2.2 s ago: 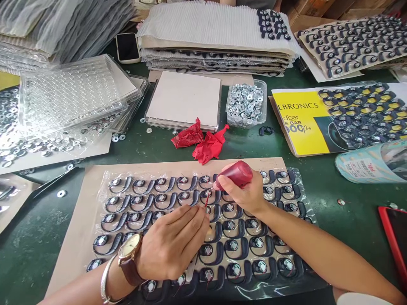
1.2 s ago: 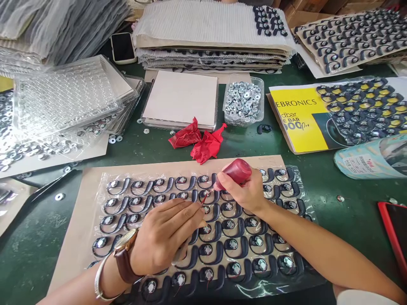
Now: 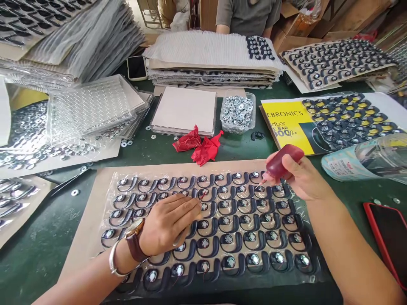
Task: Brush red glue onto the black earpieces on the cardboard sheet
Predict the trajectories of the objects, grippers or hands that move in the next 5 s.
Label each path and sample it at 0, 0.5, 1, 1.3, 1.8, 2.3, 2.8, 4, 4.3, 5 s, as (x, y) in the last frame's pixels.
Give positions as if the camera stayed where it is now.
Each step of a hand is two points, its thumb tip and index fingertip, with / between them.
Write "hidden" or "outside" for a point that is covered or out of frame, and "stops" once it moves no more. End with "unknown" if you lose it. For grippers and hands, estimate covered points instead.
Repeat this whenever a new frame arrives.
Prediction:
red glue squeeze bottle: (282, 164) (223, 155) (218, 162) (219, 161) (223, 159) (220, 159) (224, 157) (242, 155) (240, 159) (239, 158)
thin metal glue applicator tool: (186, 226) (189, 209) (196, 223) (197, 222) (196, 222) (193, 218) (188, 207) (208, 209) (213, 211) (213, 210)
left hand: (190, 217)/(204, 210) (190, 205)/(201, 196) (202, 212)/(205, 202) (202, 210)/(206, 200) (200, 211)/(205, 200) (196, 206)/(204, 197) (190, 199)/(202, 193) (211, 201)/(221, 193) (216, 202)/(224, 194) (215, 203)/(223, 193)
right hand: (280, 157)/(268, 164) (210, 157)/(212, 159) (204, 168)/(208, 167) (204, 167)/(209, 167) (208, 164)/(211, 164) (206, 163)/(210, 165) (210, 159)/(213, 167) (229, 160)/(231, 161) (226, 164)/(228, 165) (226, 162)/(229, 163)

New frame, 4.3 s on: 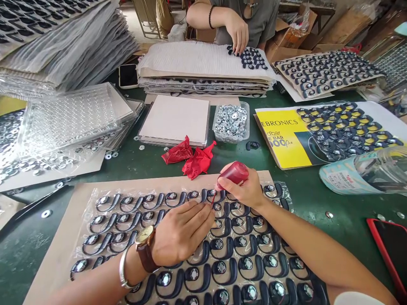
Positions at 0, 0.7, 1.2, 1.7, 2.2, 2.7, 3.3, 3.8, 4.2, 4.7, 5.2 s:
red glue squeeze bottle: (233, 175) (233, 173) (234, 170) (237, 171) (236, 172) (231, 174) (256, 173) (312, 176) (357, 209) (336, 205) (231, 158)
thin metal glue applicator tool: (202, 239) (203, 238) (201, 233) (198, 233) (189, 222) (187, 222) (199, 238) (198, 240) (162, 266) (125, 255) (119, 288)
left hand: (206, 228)/(216, 216) (205, 229)/(215, 216) (208, 227)/(215, 215) (206, 223)/(215, 213) (200, 212)/(211, 208) (200, 210)/(210, 208) (204, 227)/(218, 218) (202, 225)/(217, 219) (156, 244)/(180, 232) (134, 237)/(142, 214) (133, 250)/(154, 229)
right hand: (219, 181)/(222, 181) (219, 179)/(223, 178) (219, 176)/(223, 178) (222, 173)/(227, 183) (221, 177)/(225, 184) (216, 185)/(222, 183) (249, 172)/(244, 178) (324, 167)/(298, 172) (379, 197)/(347, 200) (359, 193)/(329, 197) (228, 153)/(221, 157)

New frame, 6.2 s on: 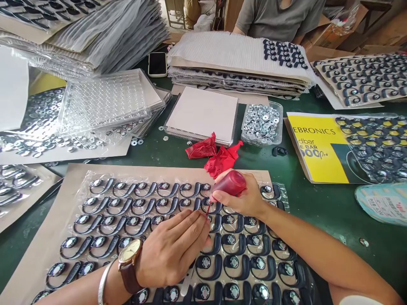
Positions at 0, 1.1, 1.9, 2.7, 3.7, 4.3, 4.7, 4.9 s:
red glue squeeze bottle: (230, 185) (231, 180) (232, 182) (257, 184) (231, 207) (234, 200) stops
thin metal glue applicator tool: (194, 260) (192, 258) (181, 238) (182, 241) (186, 290) (184, 290) (183, 288) (180, 280)
left hand: (204, 244)/(212, 227) (206, 241)/(211, 225) (194, 224)/(209, 217) (198, 226)/(211, 221) (202, 267)/(209, 251) (203, 264)/(209, 248) (202, 264)/(209, 248) (199, 258)/(209, 246)
right hand: (213, 196)/(216, 191) (215, 186)/(219, 191) (217, 187)/(221, 196) (253, 198)/(241, 189) (211, 221)/(216, 208) (217, 208)/(220, 203) (214, 209)/(219, 204) (217, 204)/(223, 210)

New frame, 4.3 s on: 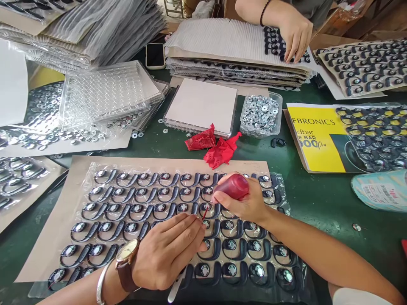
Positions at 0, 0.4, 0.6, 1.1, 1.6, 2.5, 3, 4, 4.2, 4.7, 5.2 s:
red glue squeeze bottle: (231, 187) (229, 188) (232, 187) (231, 189) (245, 184) (229, 217) (231, 213) (236, 210) (235, 211) (231, 226) (256, 216)
thin metal glue applicator tool: (184, 265) (184, 263) (180, 257) (175, 244) (176, 244) (181, 302) (180, 300) (175, 284) (172, 278) (169, 248) (177, 303)
left hand: (201, 244)/(207, 231) (201, 244)/(207, 230) (198, 238)/(207, 228) (193, 228)/(207, 223) (193, 228)/(205, 224) (199, 278)/(206, 259) (202, 275)/(206, 259) (194, 263)/(206, 253) (191, 258)/(204, 252) (189, 241)/(200, 245) (198, 279)/(208, 274)
right hand: (214, 194)/(218, 190) (212, 196)/(217, 191) (215, 191)/(220, 197) (214, 196)/(219, 198) (231, 198)/(229, 195) (210, 234)/(214, 216) (212, 226)/(218, 213) (217, 218)/(222, 215) (216, 219)/(222, 216) (210, 247)/(216, 224) (245, 223)/(239, 218)

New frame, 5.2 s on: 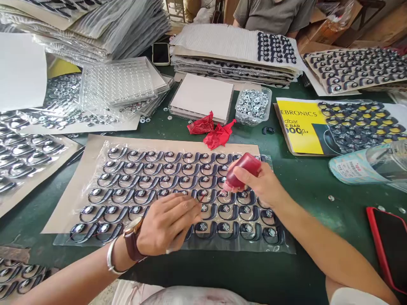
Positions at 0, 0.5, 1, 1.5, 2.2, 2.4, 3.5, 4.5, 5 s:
red glue squeeze bottle: (242, 171) (225, 195) (225, 193) (227, 191) (229, 191) (228, 192) (239, 211) (229, 219) (230, 213)
thin metal glue applicator tool: (181, 232) (184, 262) (184, 263) (183, 261) (178, 250) (174, 241) (180, 290) (178, 302) (178, 301)
left hand: (196, 219)/(204, 216) (201, 242)/(205, 232) (201, 243)/(205, 232) (200, 242)/(204, 232) (194, 233)/(203, 226) (191, 227)/(202, 224) (196, 273)/(201, 259) stops
right hand: (234, 174)/(230, 176) (209, 206)/(213, 194) (210, 204)/(214, 195) (211, 198)/(215, 193) (214, 195)/(219, 201) (213, 198)/(218, 201) (226, 220)/(226, 210) (212, 230)/(216, 214) (212, 223)/(217, 212)

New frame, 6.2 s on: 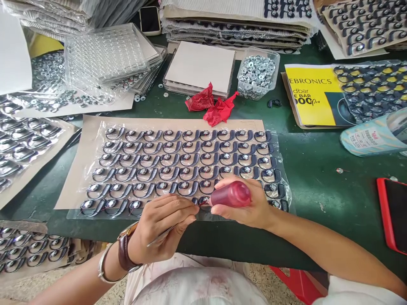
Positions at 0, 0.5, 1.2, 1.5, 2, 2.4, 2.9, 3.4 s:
red glue squeeze bottle: (231, 195) (272, 179) (259, 189) (261, 187) (260, 183) (264, 181) (261, 188) (282, 160)
thin metal glue applicator tool: (169, 231) (189, 253) (215, 255) (215, 254) (215, 253) (211, 248) (204, 226) (207, 233)
left hand: (188, 217)/(199, 215) (207, 234)/(213, 224) (230, 234)/(232, 225) (231, 233)/(233, 224) (230, 233)/(233, 223) (227, 227)/(234, 220) (220, 214)/(232, 213) (226, 217)/(234, 211)
right hand: (214, 210)/(219, 192) (257, 182)/(254, 177) (240, 199)/(243, 187) (243, 193)/(246, 184) (242, 188)/(245, 184) (247, 183)/(247, 185) (242, 196)/(246, 190) (267, 168)/(263, 167)

